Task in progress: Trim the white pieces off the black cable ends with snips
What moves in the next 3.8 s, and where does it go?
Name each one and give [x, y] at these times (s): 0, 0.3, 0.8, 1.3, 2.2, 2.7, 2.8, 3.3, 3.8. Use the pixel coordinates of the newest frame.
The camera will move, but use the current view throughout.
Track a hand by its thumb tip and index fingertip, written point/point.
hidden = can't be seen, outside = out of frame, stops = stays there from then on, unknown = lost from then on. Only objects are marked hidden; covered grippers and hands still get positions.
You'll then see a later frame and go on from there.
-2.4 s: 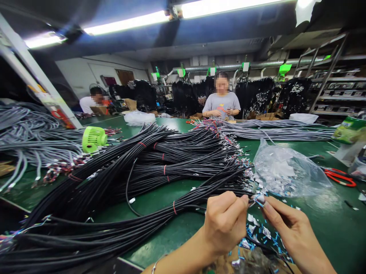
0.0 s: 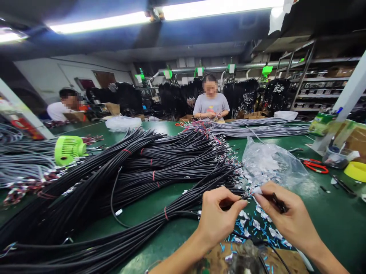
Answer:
black thread snips: [278, 203] [277, 206] [276, 206] [273, 224] [276, 209] [274, 206] [271, 201] [270, 203] [274, 213]
left hand: [244, 202]/[243, 207] [245, 202]/[243, 209] [242, 197]/[243, 207] [241, 196]/[241, 206] [243, 199]/[243, 212] [246, 201]/[254, 198] [245, 201]/[251, 205] [241, 198]/[245, 196] [241, 199]/[245, 196]
right hand: [256, 197]/[255, 201] [255, 198]/[255, 202] [254, 200]/[253, 204] [261, 207]/[258, 199] [256, 203]/[253, 200] [251, 201]/[248, 204] [251, 198]/[249, 205] [257, 200]/[251, 186] [254, 204]/[245, 197]

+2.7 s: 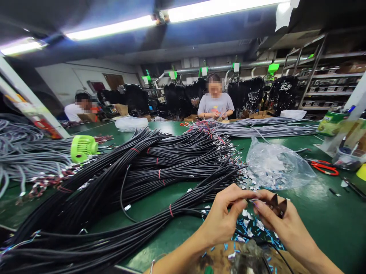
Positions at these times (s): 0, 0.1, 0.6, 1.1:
black thread snips: [277, 206] [275, 201] [274, 203] [277, 214]
left hand: [249, 201]/[257, 198] [248, 201]/[254, 204] [244, 198]/[248, 196] [244, 198]/[248, 195]
right hand: [254, 201]/[252, 204] [254, 198]/[252, 205] [260, 200]/[255, 186] [258, 204]/[248, 196]

